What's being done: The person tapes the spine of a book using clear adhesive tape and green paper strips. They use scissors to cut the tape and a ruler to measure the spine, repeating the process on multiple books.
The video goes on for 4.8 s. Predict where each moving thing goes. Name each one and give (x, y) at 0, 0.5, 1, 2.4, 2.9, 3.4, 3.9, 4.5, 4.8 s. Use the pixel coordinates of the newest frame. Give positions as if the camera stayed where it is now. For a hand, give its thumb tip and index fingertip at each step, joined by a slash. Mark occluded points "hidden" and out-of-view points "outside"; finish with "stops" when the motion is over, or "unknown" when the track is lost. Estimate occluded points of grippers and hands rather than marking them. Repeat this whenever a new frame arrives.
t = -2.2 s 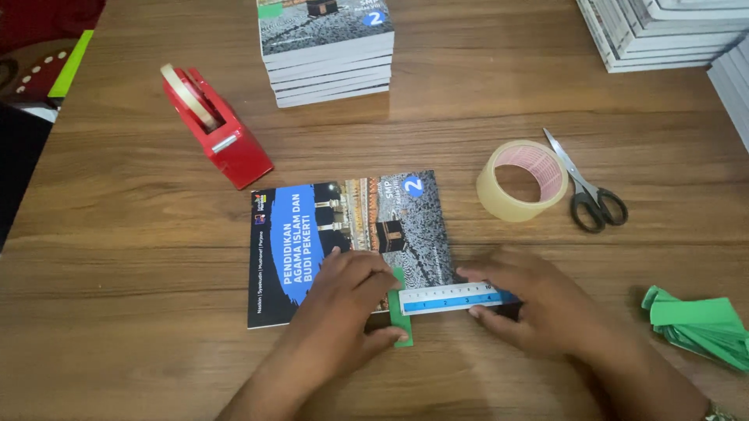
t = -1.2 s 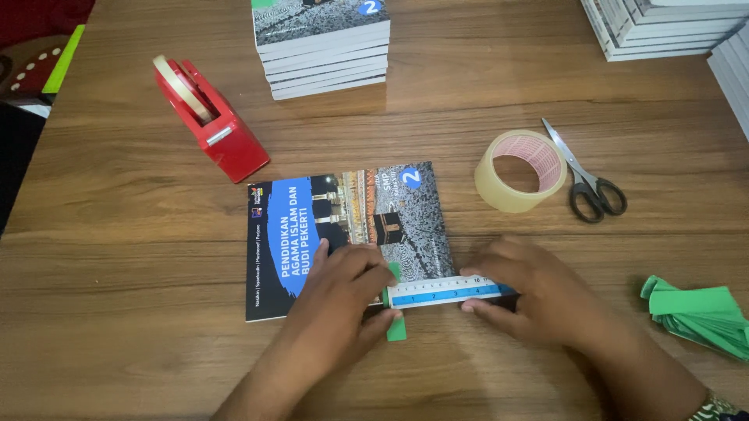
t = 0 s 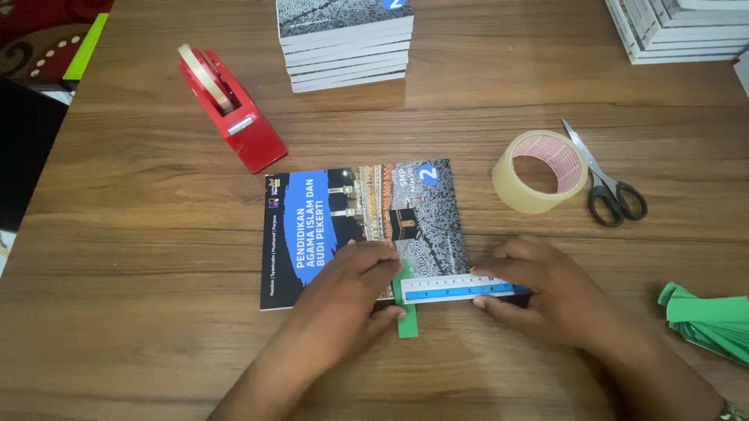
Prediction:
white and blue ruler: (465, 287) (467, 285) (466, 286) (502, 237) (508, 225) hidden hidden (512, 231) (512, 231)
left hand: (398, 316)/(401, 270) (395, 318)/(401, 270) (396, 320)/(400, 272) (397, 317)/(403, 271) (399, 318)/(408, 275) (402, 295)/(409, 278) (410, 294)/(415, 287) (401, 290)/(406, 276) (397, 318)/(404, 278)
right hand: (486, 305)/(472, 272) (485, 307)/(472, 272) (484, 306)/(472, 271) (508, 264)/(522, 243) (482, 254)/(489, 232) (252, 108)/(255, 107) (238, 109)/(247, 118) (263, 139)/(270, 88) (293, 151)/(293, 134)

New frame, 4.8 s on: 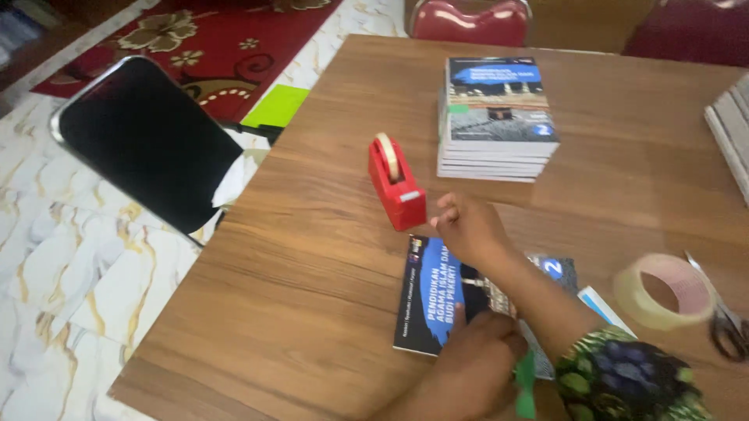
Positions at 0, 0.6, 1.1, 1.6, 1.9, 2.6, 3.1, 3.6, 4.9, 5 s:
white and blue ruler: (611, 318) (611, 318) (611, 318) (611, 318) (611, 318) (611, 318) (611, 318) (611, 318) (612, 330) (615, 338)
right hand: (439, 222)/(441, 209) (580, 343)/(576, 334) (545, 372)/(532, 322) (536, 363)/(523, 323) (536, 366)/(521, 317) (529, 360)/(535, 316) (538, 370)/(547, 340) (559, 378)/(560, 343) (631, 358)/(643, 332) (620, 364)/(642, 338)

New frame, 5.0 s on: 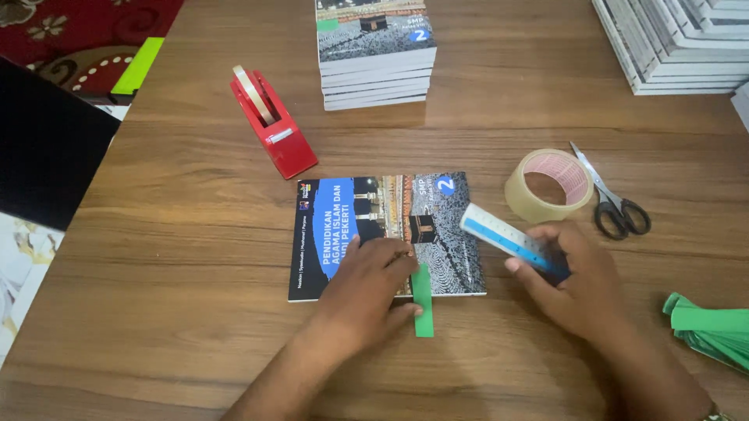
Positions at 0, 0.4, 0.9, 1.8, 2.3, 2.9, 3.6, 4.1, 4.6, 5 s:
white and blue ruler: (515, 243) (510, 246) (515, 261) (481, 290) (478, 290) (497, 274) (557, 280) stops
wide roll of clear tape: (549, 186) (549, 186) (549, 186) (549, 186) (549, 186) (549, 186) (556, 192) (506, 263) (492, 267) (490, 268)
green paper strip: (423, 301) (420, 297) (424, 300) (424, 296) (426, 298) (425, 301) (437, 308) (440, 347) stops
left hand: (413, 311)/(415, 269) (409, 308)/(419, 292) (407, 287)/(415, 267) (417, 310)/(424, 276) (422, 309)/(422, 284) (425, 312)/(426, 266) (429, 309)/(431, 280) (499, 341)/(484, 272) (465, 302)/(466, 271) (458, 298)/(458, 281)
right hand: (514, 267)/(532, 237) (512, 268)/(522, 238) (518, 285)/(519, 250) (492, 311)/(485, 276) (487, 313)/(484, 275) (504, 293)/(508, 261) (553, 227)/(565, 211) (572, 296)/(512, 227) (529, 335)/(499, 244) (535, 338)/(500, 244)

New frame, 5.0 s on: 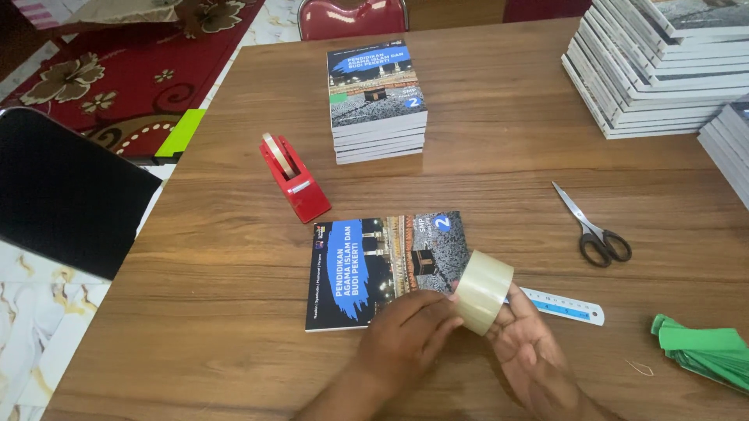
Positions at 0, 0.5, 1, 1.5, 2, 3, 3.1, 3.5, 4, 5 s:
wide roll of clear tape: (482, 292) (477, 295) (477, 296) (478, 291) (479, 293) (483, 294) (481, 294) (482, 289) (479, 290) (462, 287)
left hand: (455, 320)/(454, 304) (441, 319)/(445, 310) (459, 330)/(459, 290) (452, 318)/(448, 302) (446, 320)/(450, 308) (445, 317)/(452, 308) (444, 314)/(448, 304) (446, 315)/(449, 303) (442, 317)/(444, 311) (448, 314)/(444, 313)
right hand: (520, 349)/(490, 271) (508, 358)/(484, 274) (527, 361)/(485, 274) (490, 349)/(488, 277) (491, 339)/(484, 278) (495, 340)/(493, 281) (494, 336)/(489, 277) (485, 333)/(482, 279) (482, 343)/(486, 284) (472, 332)/(464, 303)

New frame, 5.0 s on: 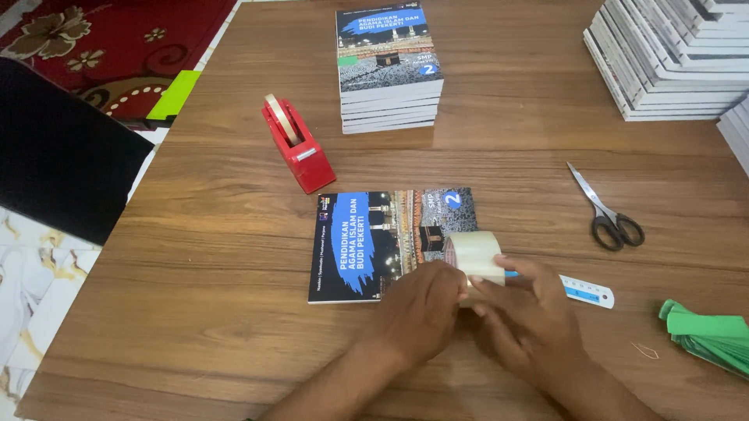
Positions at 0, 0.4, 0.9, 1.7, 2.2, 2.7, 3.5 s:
wide roll of clear tape: (475, 264) (478, 265) (479, 273) (479, 284) (473, 300) (474, 298) (464, 337)
left hand: (459, 291)/(455, 290) (463, 297)/(468, 289) (474, 309)/(469, 302) (466, 311)/(465, 308) (432, 277)/(432, 273) (445, 286)/(435, 281) (433, 281)/(438, 277)
right hand: (482, 310)/(476, 281) (478, 308)/(478, 292) (475, 309)/(486, 301) (482, 318)/(483, 308) (473, 337)/(464, 295) (464, 348)/(465, 298) (454, 387)/(463, 383)

